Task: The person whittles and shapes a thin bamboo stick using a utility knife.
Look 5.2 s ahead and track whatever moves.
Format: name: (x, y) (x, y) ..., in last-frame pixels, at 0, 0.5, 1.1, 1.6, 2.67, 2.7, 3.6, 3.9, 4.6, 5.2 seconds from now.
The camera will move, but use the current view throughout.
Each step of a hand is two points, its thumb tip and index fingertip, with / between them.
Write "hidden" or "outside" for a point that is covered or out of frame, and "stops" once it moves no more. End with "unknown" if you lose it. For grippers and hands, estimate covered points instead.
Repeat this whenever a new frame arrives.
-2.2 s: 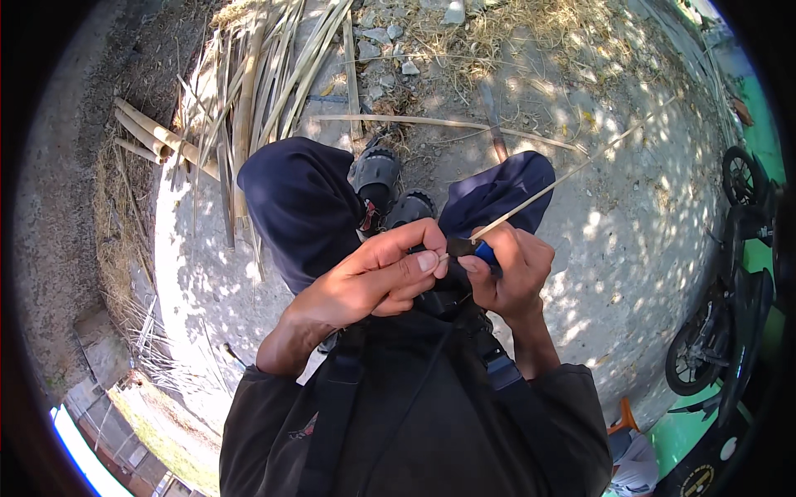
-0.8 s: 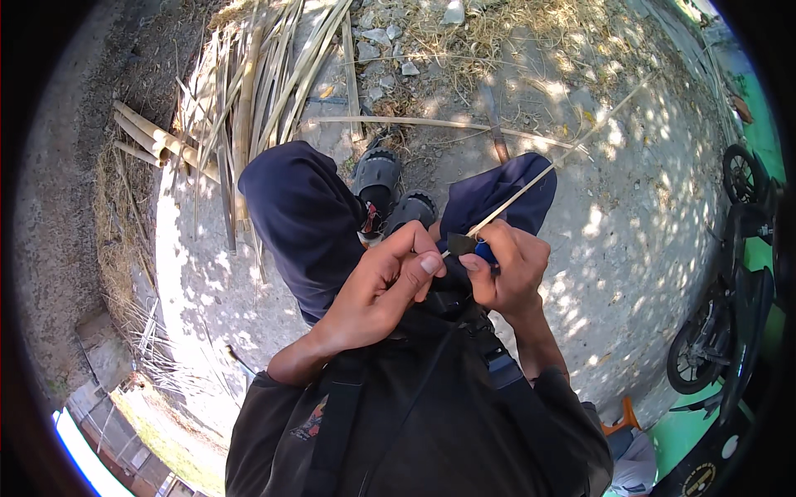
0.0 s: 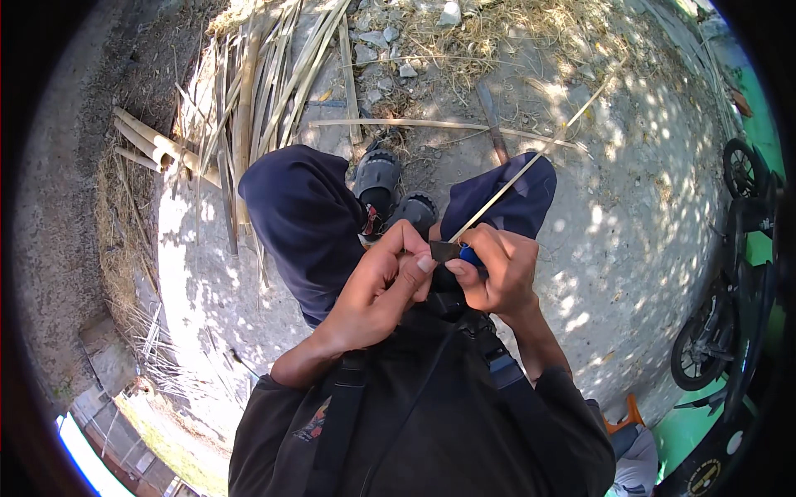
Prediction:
thin bamboo stick: (531, 163) (518, 159) (536, 168) (526, 164) (506, 157) (507, 158) (546, 147) (546, 139) (539, 164) (534, 162)
blue-handled utility knife: (465, 253) (533, 208) (461, 255) (461, 245) (510, 209) (510, 209) (534, 199) (507, 218) (464, 245) (483, 226)
left hand: (427, 257)/(423, 263) (422, 255)/(421, 258) (424, 252)/(416, 266) (421, 248)/(417, 266) (426, 248)/(421, 253) (427, 250)/(422, 254) (449, 242)/(441, 238) (445, 239)/(441, 232) (427, 244)/(420, 251) (421, 254)/(423, 256)
right hand: (438, 261)/(457, 243) (509, 210)/(517, 203) (434, 269)/(454, 247) (433, 254)/(454, 236) (461, 213)/(461, 205) (461, 214)/(460, 208) (489, 200)/(481, 193) (490, 224)/(483, 204) (435, 254)/(453, 231) (454, 230)/(474, 211)

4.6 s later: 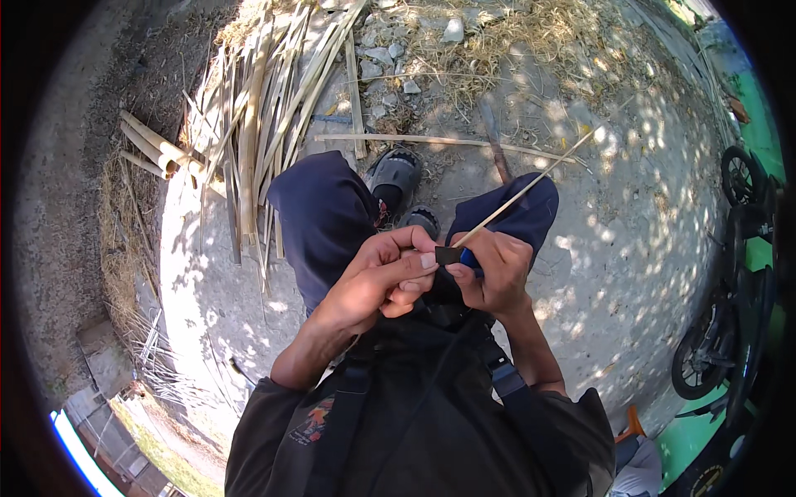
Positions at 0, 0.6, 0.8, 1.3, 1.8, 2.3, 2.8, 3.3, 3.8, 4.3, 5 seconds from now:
thin bamboo stick: (537, 179) (533, 177) (525, 192) (515, 163) (524, 169) (523, 169) (528, 168) (510, 161) (515, 182) (310, 170) (571, 88)
blue-handled utility knife: (466, 256) (485, 238) (534, 204) (465, 247) (472, 244) (539, 210) (539, 213) (536, 205) (530, 203) (550, 238) (585, 181)
left hand: (432, 254)/(425, 261) (426, 263)/(428, 266) (422, 271)/(421, 273) (426, 252)/(427, 249) (433, 270)/(428, 263) (426, 266)/(426, 260) (428, 264)/(426, 257) (423, 258)/(419, 249) (428, 260)/(422, 247) (329, 176)/(345, 168) (468, 188)/(454, 125)
right hand: (439, 264)/(456, 243) (457, 241)/(476, 224) (517, 200)/(522, 193) (439, 255)/(454, 237) (440, 252)/(458, 235) (523, 214)/(514, 197) (501, 203)/(502, 204) (502, 200)/(501, 185) (496, 202)/(486, 197) (512, 214)/(522, 199) (550, 160)/(541, 151)

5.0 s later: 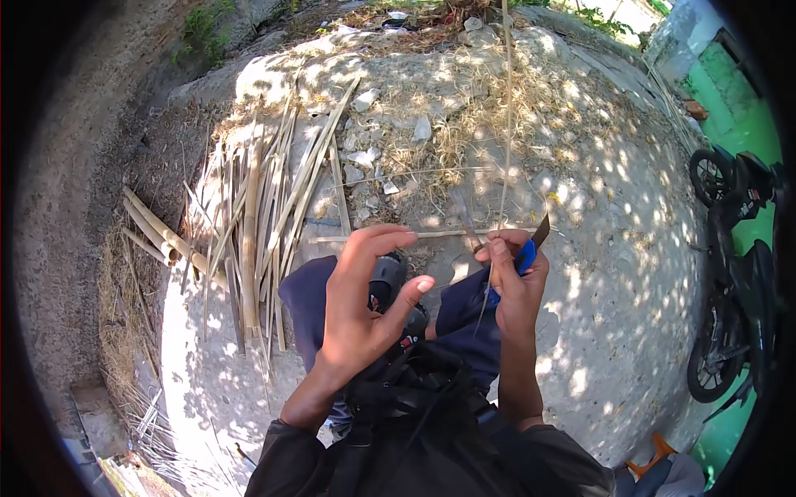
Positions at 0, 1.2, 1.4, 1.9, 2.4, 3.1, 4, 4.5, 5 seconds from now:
thin bamboo stick: (505, 180) (499, 217) (489, 231) (490, 230) (490, 218) (502, 218) (463, 228) (466, 243) (480, 228)
blue-handled utility knife: (527, 252) (501, 270) (500, 271) (504, 270) (447, 304) (486, 272) (442, 304) (436, 312) (438, 319)
left hand: (427, 279)/(411, 237) (412, 319)/(410, 316) (414, 321)/(412, 312) (408, 316)/(410, 317) (410, 320)/(406, 318) (416, 321)/(414, 314) (412, 315)/(413, 320) (411, 323)/(408, 330) (410, 322)/(413, 333)
right hand: (495, 243)/(489, 237) (456, 273)/(453, 261) (457, 273)/(454, 264) (473, 268)/(467, 247) (432, 312)/(436, 294) (454, 278)/(451, 271) (432, 308)/(432, 282) (420, 322)/(430, 296) (423, 330)/(437, 312)

